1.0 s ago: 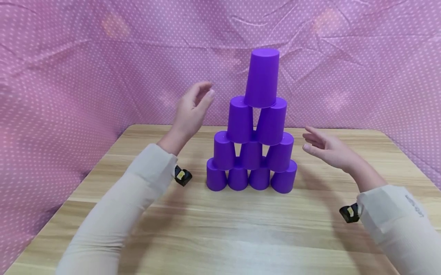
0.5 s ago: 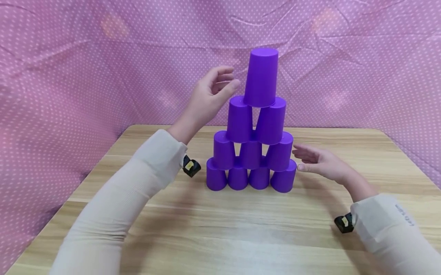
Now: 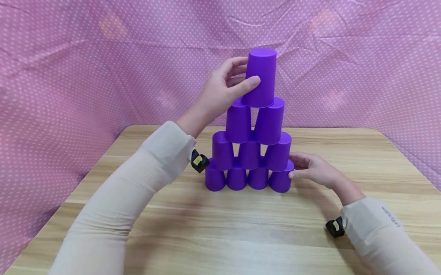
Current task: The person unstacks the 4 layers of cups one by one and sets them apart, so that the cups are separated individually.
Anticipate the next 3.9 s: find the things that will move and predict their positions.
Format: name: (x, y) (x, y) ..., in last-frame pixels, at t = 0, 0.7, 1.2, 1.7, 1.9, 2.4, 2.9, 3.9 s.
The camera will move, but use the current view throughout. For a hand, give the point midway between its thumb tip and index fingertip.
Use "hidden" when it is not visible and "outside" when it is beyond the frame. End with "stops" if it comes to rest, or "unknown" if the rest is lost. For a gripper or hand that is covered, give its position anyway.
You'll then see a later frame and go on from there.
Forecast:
purple plastic cup: (260, 77) (260, 77) (254, 69) (233, 66) (220, 67) (192, 80) (172, 102) (161, 132)
left hand: (251, 71) (256, 73) (250, 66) (228, 63) (215, 64) (187, 76) (168, 98) (156, 129)

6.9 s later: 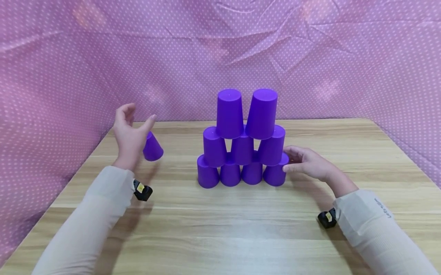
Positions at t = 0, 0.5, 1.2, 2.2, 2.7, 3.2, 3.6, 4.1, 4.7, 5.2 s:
purple plastic cup: (230, 114) (230, 114) (230, 114) (231, 113) (230, 113) (222, 106) (204, 100) (163, 97) (130, 108) (113, 121)
left hand: (142, 110) (175, 101) (212, 110) (228, 116) (227, 115) (218, 109) (201, 102) (162, 97) (128, 107) (111, 120)

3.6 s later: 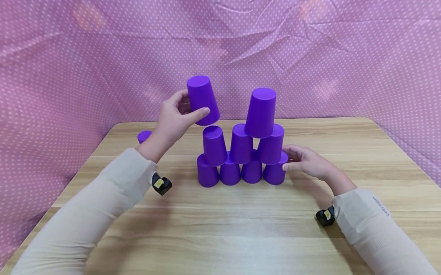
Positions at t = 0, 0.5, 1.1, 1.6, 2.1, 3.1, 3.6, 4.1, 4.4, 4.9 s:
purple plastic cup: (203, 100) (164, 97) (131, 109) (115, 121) (117, 138) (132, 151) (134, 153) (135, 152) (136, 152) (135, 146)
left hand: (200, 102) (162, 97) (128, 108) (111, 121) (111, 137) (127, 151) (128, 153) (127, 152) (124, 146) (121, 130)

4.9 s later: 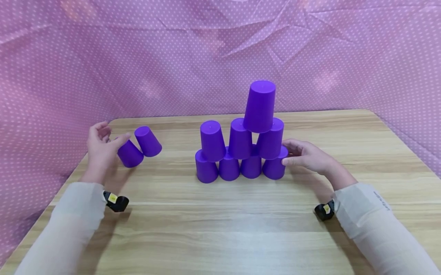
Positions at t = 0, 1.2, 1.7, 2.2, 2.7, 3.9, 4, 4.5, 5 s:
purple plastic cup: (260, 106) (260, 106) (260, 106) (260, 106) (261, 106) (260, 106) (259, 105) (246, 98) (222, 93)
left hand: (116, 127) (170, 106) (204, 107) (237, 109) (255, 105) (257, 105) (256, 104) (243, 97) (218, 92)

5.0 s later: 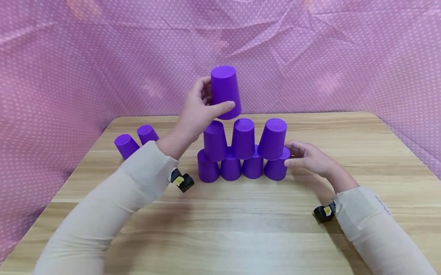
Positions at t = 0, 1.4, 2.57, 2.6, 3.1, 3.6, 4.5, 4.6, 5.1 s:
purple plastic cup: (225, 92) (172, 113) (153, 151) (153, 151) (149, 157) stops
left hand: (222, 92) (167, 110) (148, 149) (148, 150) (144, 155) (142, 156) (141, 154) (140, 152) (140, 132)

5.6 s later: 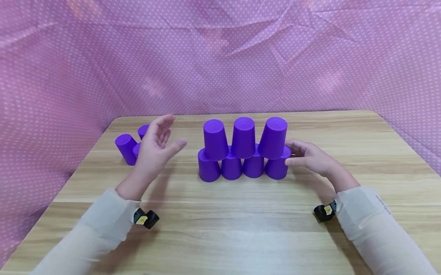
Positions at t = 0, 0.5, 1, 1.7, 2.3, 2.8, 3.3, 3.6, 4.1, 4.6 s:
purple plastic cup: (216, 140) (216, 140) (216, 140) (216, 140) (204, 131) (189, 125) (170, 124) (156, 128) (128, 129) (108, 134)
left hand: (175, 128) (206, 132) (213, 137) (214, 138) (202, 130) (187, 124) (169, 123) (155, 125) (129, 127) (108, 133)

